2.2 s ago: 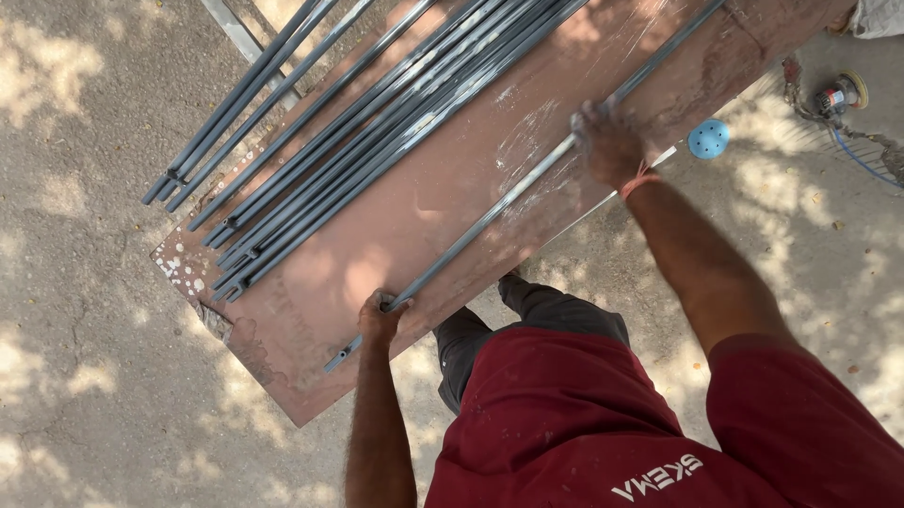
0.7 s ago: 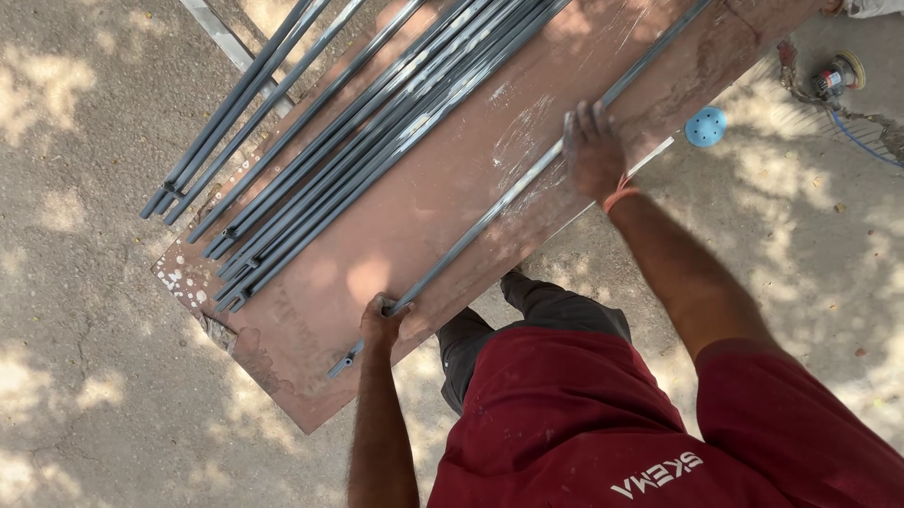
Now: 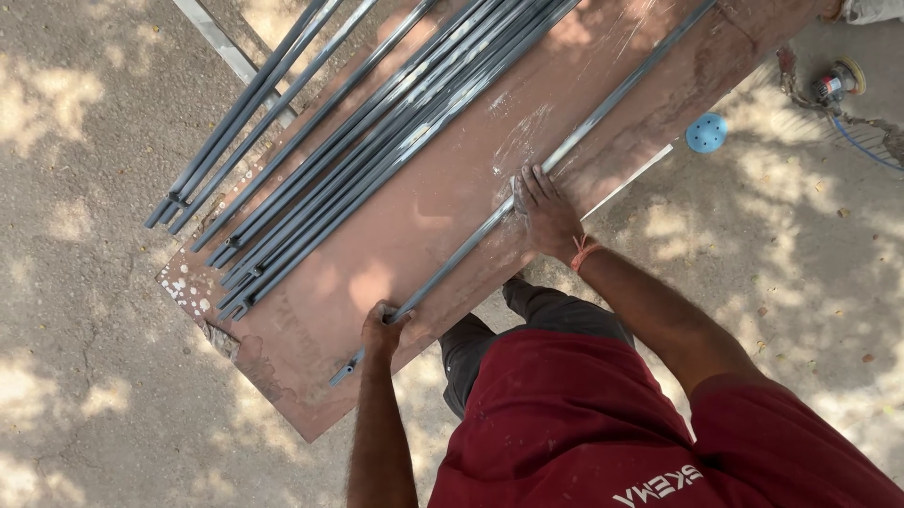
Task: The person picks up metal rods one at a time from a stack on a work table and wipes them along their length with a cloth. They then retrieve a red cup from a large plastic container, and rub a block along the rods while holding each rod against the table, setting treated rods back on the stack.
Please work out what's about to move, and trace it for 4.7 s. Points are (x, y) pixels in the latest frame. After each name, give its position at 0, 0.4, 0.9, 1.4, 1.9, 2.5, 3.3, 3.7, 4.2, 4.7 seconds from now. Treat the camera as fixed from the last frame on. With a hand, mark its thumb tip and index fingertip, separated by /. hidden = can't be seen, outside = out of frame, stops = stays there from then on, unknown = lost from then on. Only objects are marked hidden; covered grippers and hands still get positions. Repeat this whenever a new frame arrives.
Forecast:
worn grey sandpaper piece: (518, 195) (521, 191) (522, 196) (497, 216) (494, 214) (499, 208) (605, 102) (578, 112) (558, 142) (486, 226)
right hand: (530, 193)/(526, 161) (522, 195)/(532, 158) (523, 219)/(525, 178) (505, 226)/(501, 192) (491, 223)/(493, 195) (499, 221)/(499, 188) (607, 114)/(615, 104) (590, 119)/(589, 107) (589, 147)/(574, 125) (502, 228)/(490, 209)

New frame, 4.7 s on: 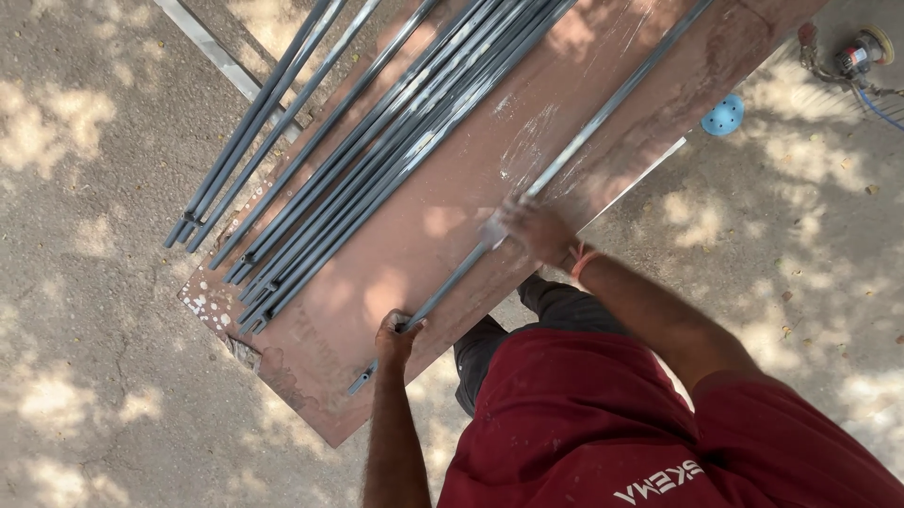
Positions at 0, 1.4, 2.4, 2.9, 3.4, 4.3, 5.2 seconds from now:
grey metal rod: (538, 186) (563, 216) (634, 186) hidden hidden hidden hidden
worn grey sandpaper piece: (496, 229) (688, 328) (692, 330) hidden hidden hidden hidden
left hand: (427, 322)/(413, 326) (437, 333)/(412, 309) (601, 335)/(567, 308) outside outside outside outside
right hand: (512, 230)/(498, 212) (693, 335)/(690, 329) outside outside outside outside outside

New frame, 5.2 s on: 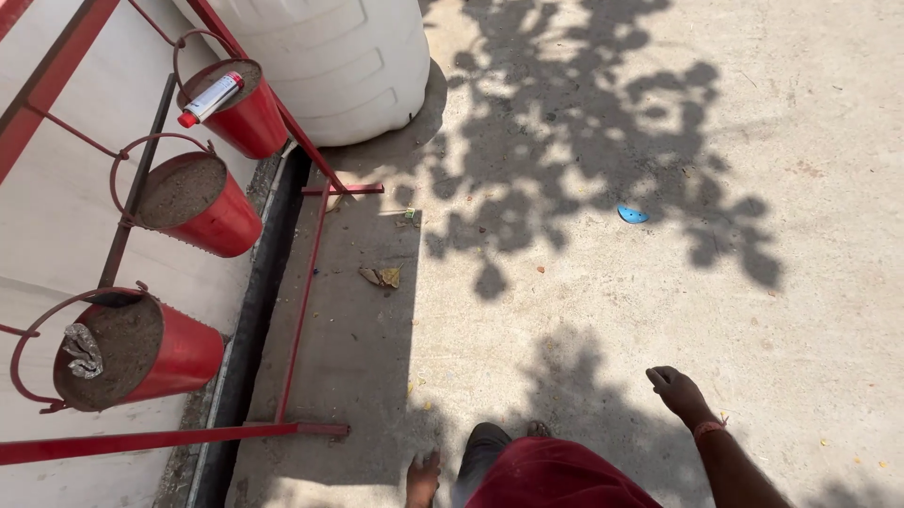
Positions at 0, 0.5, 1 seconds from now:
right hand: (648, 377)/(653, 379) (616, 334)/(620, 350) (581, 215)/(586, 230)

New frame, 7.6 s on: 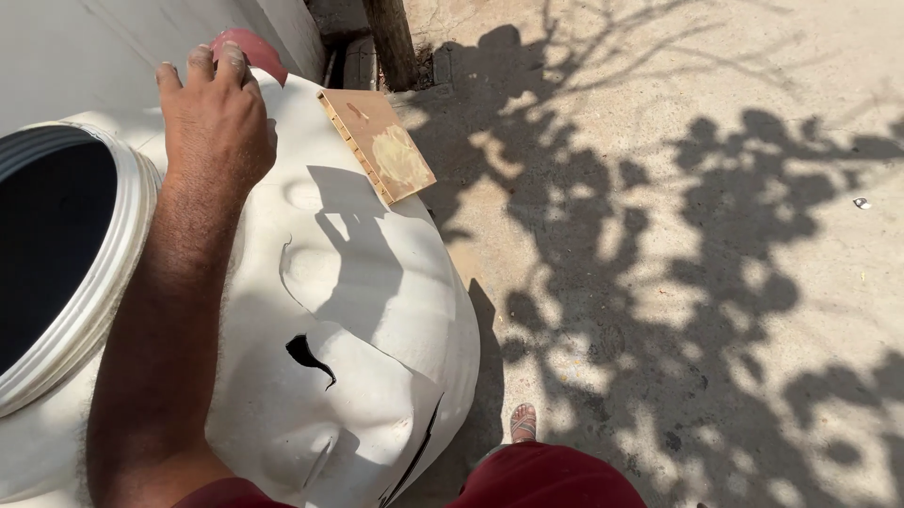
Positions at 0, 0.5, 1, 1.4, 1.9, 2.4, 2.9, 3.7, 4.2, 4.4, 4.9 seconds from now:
red sandpaper sheet with white printed back: (250, 54) (701, 204) outside outside hidden hidden hidden hidden hidden hidden hidden
small tan wooden board: (377, 144) (502, 282) (502, 282) hidden hidden hidden hidden hidden hidden hidden hidden
left hand: (258, 120)/(235, 84) (676, 254)/(692, 185) outside outside unknown

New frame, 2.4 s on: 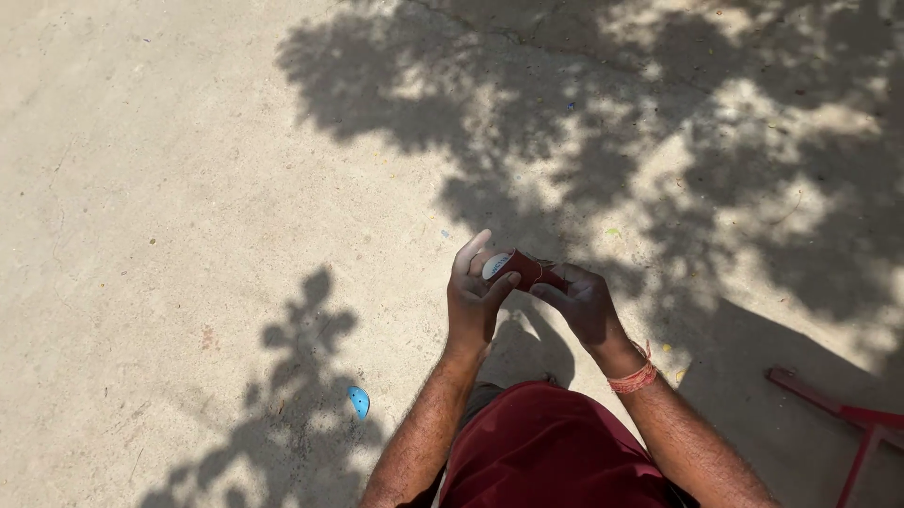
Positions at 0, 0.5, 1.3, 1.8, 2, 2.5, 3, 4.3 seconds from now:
red sandpaper sheet with white printed back: (520, 270) (628, 117) outside outside outside outside outside outside
left hand: (515, 273)/(486, 232) (629, 105)/(627, 97) outside outside outside outside outside outside
right hand: (535, 284)/(532, 268) (641, 124)/(647, 113) outside outside outside outside outside outside

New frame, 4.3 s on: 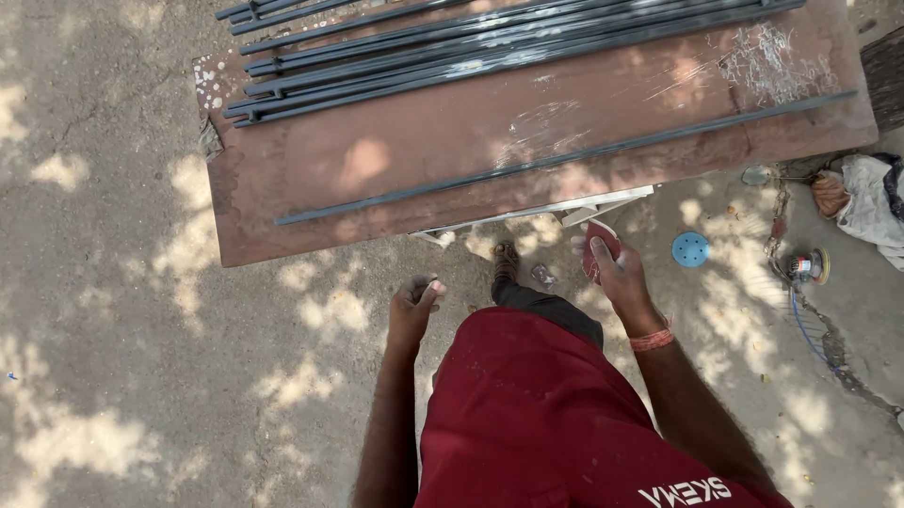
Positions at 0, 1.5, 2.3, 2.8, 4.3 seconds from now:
grey metal rod: (568, 157) (521, 158) (484, 147) (481, 147) (450, 146)
red sandpaper sheet with white printed back: (599, 248) (607, 135) (455, 150) (535, 130) (398, 152)
left hand: (435, 283)/(434, 277) (252, 166)/(278, 162) (154, 174)/(215, 201) (166, 141)/(222, 179) (136, 135)/(190, 165)
right hand: (597, 240)/(590, 228) (607, 145)/(618, 109) (457, 144)/(466, 123) (524, 123)/(530, 118) (410, 142)/(416, 115)

